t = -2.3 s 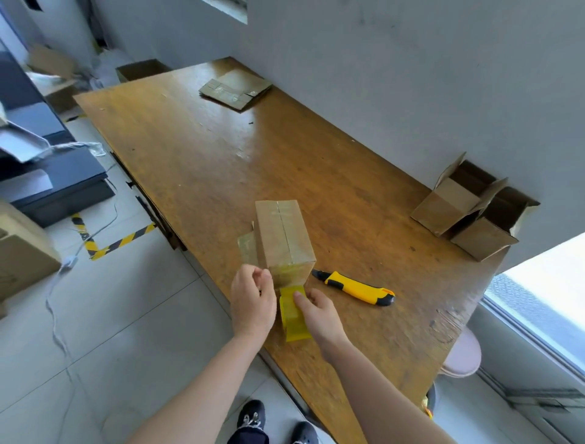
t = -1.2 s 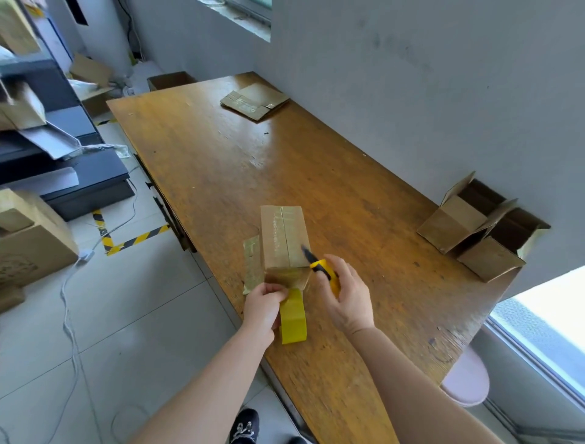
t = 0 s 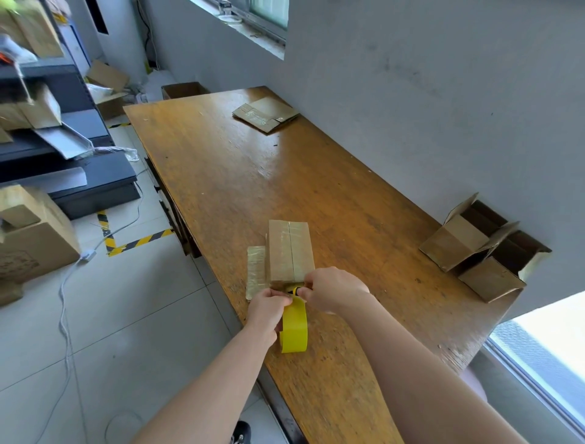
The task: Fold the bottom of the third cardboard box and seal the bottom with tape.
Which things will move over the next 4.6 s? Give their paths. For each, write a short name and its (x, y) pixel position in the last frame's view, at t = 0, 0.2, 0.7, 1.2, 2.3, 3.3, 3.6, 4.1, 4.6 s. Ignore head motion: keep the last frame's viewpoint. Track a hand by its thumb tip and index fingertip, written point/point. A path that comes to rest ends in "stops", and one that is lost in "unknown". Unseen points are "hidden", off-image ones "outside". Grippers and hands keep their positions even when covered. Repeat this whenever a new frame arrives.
small brown cardboard box: (288, 255) (288, 255) (288, 255) (281, 246) (294, 246) (298, 251) (299, 249) (301, 250) (279, 218)
yellow tape roll: (293, 326) (293, 330) (291, 326) (286, 329) (322, 331) (308, 340) stops
yellow and black utility knife: (297, 291) (307, 296) (340, 316) hidden (331, 310) stops
left hand: (291, 300)/(288, 297) (292, 302)/(292, 300) (287, 299)/(285, 300) (282, 299)/(282, 298) (324, 331)/(325, 314) (294, 284)/(289, 243) (299, 285)/(289, 242) (298, 281)/(285, 236) (266, 211)/(245, 212)
right hand: (301, 287)/(310, 291) (307, 294)/(316, 297) (327, 315)/(339, 302) (285, 280)/(292, 245) (303, 273)/(306, 239) (307, 287)/(305, 253) (305, 279)/(305, 247) (314, 284)/(323, 248) (303, 229)/(306, 218)

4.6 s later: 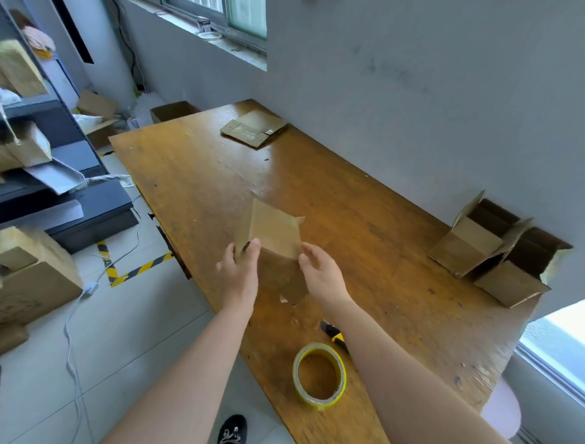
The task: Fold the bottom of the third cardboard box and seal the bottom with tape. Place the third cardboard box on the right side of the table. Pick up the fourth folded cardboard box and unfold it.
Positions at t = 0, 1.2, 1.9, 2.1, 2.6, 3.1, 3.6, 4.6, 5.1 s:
small brown cardboard box: (272, 247) (302, 235) (372, 216) (397, 212) (427, 213) stops
left hand: (257, 240)/(238, 240) (304, 249)/(279, 236) (352, 197)/(355, 197) (375, 191)/(381, 188) (411, 189)/(414, 183) (424, 193)/(423, 188) (351, 176)/(355, 170) (173, 134)/(179, 133) (198, 124)/(202, 125)
right hand: (300, 254)/(303, 240) (309, 252)/(325, 238) (379, 214)/(391, 207) (400, 209)/(414, 204) (437, 204)/(450, 199) (438, 201)/(450, 198) (388, 197)/(405, 188) (208, 150)/(220, 143) (228, 135)/(239, 131)

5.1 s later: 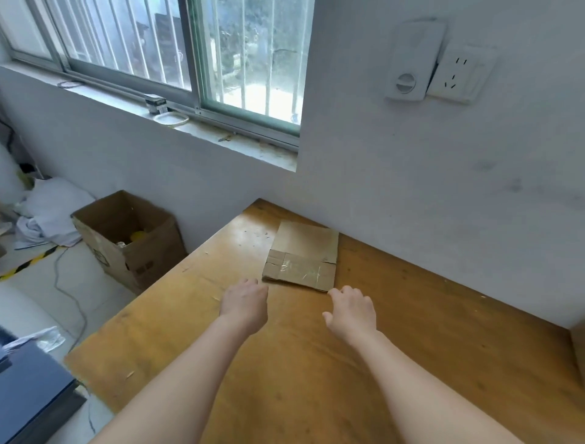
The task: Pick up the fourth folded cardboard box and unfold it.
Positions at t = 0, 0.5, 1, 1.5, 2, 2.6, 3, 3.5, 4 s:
small brown cardboard box: (302, 255) (303, 254) (300, 276) (342, 303) outside outside outside outside outside
left hand: (261, 299)/(262, 294) (275, 272)/(264, 256) (265, 274)/(263, 275) (293, 301)/(294, 294) outside outside outside outside outside
right hand: (322, 308)/(328, 292) (309, 283)/(330, 267) (325, 291)/(338, 293) (371, 347)/(379, 340) outside outside outside outside outside

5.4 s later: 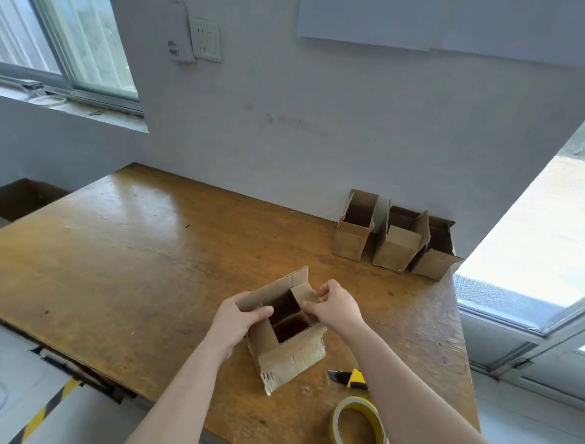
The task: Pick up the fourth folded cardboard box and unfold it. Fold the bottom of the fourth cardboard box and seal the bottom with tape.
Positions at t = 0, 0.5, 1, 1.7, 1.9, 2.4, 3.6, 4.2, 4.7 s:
small brown cardboard box: (283, 331) (279, 327) (275, 316) (280, 308) (280, 305) (291, 324) stops
yellow tape roll: (357, 425) (357, 425) (357, 425) (357, 425) (357, 425) (357, 425) (341, 338) (305, 285) (296, 281)
left hand: (273, 308)/(266, 296) (259, 293)/(263, 283) (266, 320)/(255, 283) (255, 300)/(258, 282) (273, 302)/(259, 274) (287, 332)/(282, 298) (287, 321)/(282, 295) (285, 322)/(284, 299) (287, 321)/(287, 298)
right hand: (302, 303)/(315, 291) (303, 312)/(313, 294) (303, 300)/(305, 283) (296, 298)/(310, 273) (299, 295)/(311, 271) (300, 329)/(322, 290) (344, 323)/(350, 326) (319, 269)/(305, 270) (306, 269)/(307, 274)

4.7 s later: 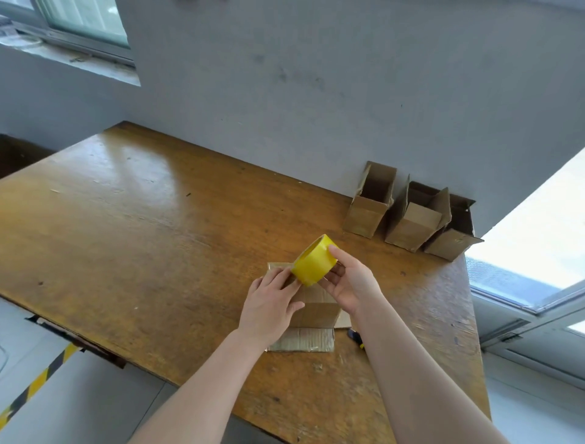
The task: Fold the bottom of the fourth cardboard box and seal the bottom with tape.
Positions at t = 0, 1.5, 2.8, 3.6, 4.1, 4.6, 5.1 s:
yellow tape roll: (314, 260) (313, 280) (314, 277) (311, 276) (303, 275) stops
left hand: (302, 301)/(302, 277) (275, 274)/(290, 282) (271, 270)/(273, 283) (252, 277)/(253, 289) (259, 280)/(259, 293) (252, 274)/(251, 268) (267, 265)/(279, 258)
right hand: (326, 248)/(325, 253) (299, 258)/(313, 268) (288, 257)/(309, 272) (280, 260)/(294, 258) (272, 259)/(285, 253) (275, 259)/(294, 264) (276, 254)/(289, 267)

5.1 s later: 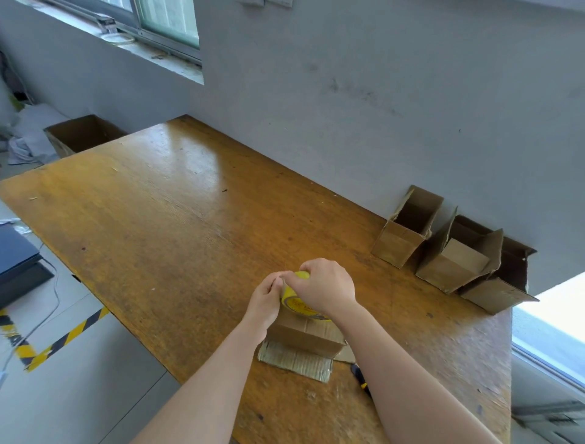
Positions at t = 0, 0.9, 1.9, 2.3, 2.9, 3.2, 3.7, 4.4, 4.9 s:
small brown cardboard box: (304, 331) (307, 322) (321, 329) (310, 323) (308, 322) (275, 288) (266, 277) stops
yellow tape roll: (303, 296) (380, 321) (370, 340) (370, 344) (367, 348) (311, 329) (298, 346) (292, 332) (296, 340)
left hand: (279, 275)/(293, 271) (278, 277)/(287, 278) (321, 292)/(319, 272) (339, 298)/(336, 295) (353, 310)/(328, 270) (300, 283)/(280, 248) (279, 274)/(270, 249) (284, 296)/(270, 249) (287, 304)/(270, 260)
right hand: (286, 267)/(298, 283) (344, 293)/(366, 311) (346, 306)/(363, 327) (349, 306)/(365, 331) (349, 305)/(361, 333) (313, 319)/(312, 327) (290, 315)/(307, 331) (293, 317)/(298, 331) (292, 317)/(295, 331)

